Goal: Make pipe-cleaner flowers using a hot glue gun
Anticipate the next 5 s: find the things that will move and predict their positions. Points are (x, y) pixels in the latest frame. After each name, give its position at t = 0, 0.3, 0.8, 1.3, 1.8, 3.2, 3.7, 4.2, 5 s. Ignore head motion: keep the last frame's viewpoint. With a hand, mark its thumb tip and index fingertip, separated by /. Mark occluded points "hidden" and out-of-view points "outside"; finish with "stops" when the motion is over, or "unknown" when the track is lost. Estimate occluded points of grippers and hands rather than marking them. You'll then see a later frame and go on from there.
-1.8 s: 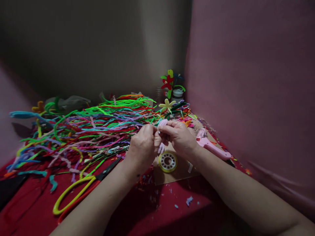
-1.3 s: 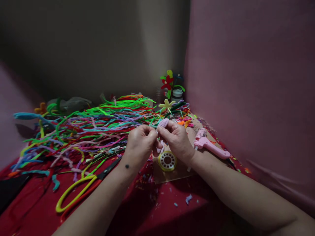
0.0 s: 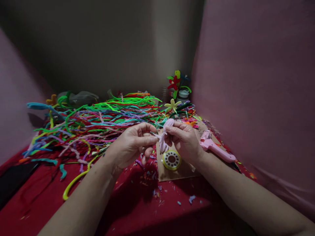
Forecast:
light pink pipe-cleaner petal: (167, 128) (165, 130) (164, 129) (164, 129) (164, 129) (180, 120) (167, 122) (167, 127) (167, 125)
left hand: (160, 138)/(158, 135) (164, 135)/(161, 139) (162, 137)/(159, 142) (160, 137)/(162, 138) (160, 140)/(161, 142) unknown
right hand: (166, 128)/(167, 134) (163, 130)/(164, 136) (160, 131)/(162, 137) (161, 131)/(163, 137) (160, 133)/(163, 140) (179, 120)/(181, 120) (168, 124)/(171, 126) (170, 126)/(172, 128) (167, 129)/(172, 133)

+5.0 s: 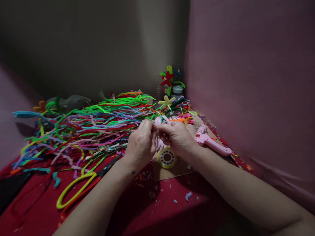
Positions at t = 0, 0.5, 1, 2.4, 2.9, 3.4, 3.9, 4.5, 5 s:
light pink pipe-cleaner petal: (158, 123) (159, 125) (161, 126) (157, 126) (155, 132) (153, 134) (151, 140) (150, 150) (150, 150)
scissors with yellow and red handles: (89, 181) (89, 181) (89, 181) (89, 181) (95, 180) (87, 185) (121, 169) (124, 171) (123, 174)
left hand: (156, 131)/(157, 134) (157, 132)/(159, 136) (156, 134)/(159, 135) (133, 141)/(131, 141) (92, 184)/(92, 180) (85, 194)/(84, 186) (109, 177)/(114, 179) (108, 182)/(116, 181) (108, 183)/(116, 183)
right hand: (158, 128)/(164, 131) (159, 129)/(164, 132) (162, 126)/(166, 128) (156, 128)/(161, 131) (157, 131)/(161, 130) (155, 133)/(157, 135) (152, 142)/(156, 143) (152, 150)/(155, 150) (152, 151)/(156, 151)

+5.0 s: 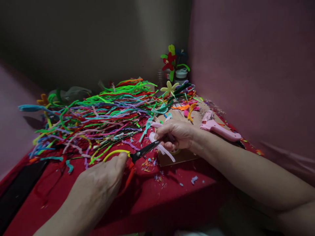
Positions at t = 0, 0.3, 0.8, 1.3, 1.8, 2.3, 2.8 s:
light pink pipe-cleaner petal: (154, 138) (154, 132) (148, 124) (147, 116) (147, 119) (146, 120) (150, 121)
scissors with yellow and red handles: (129, 161) (119, 160) (104, 166) (87, 170) stops
pink hot glue gun: (217, 127) (217, 127) (217, 127) (217, 127) (217, 127) (217, 127) (210, 125)
left hand: (115, 169)/(124, 169) (109, 171)/(117, 165) (111, 157)/(105, 162) (152, 121)/(154, 123) (154, 122)/(154, 123) (152, 124)/(151, 124) (155, 126)/(154, 124)
right hand: (156, 138)/(160, 138) (156, 133)/(157, 130) (150, 129)/(159, 130) (155, 119)/(157, 117) (165, 109)/(161, 109) (167, 114)/(162, 107) (219, 132)/(214, 118)

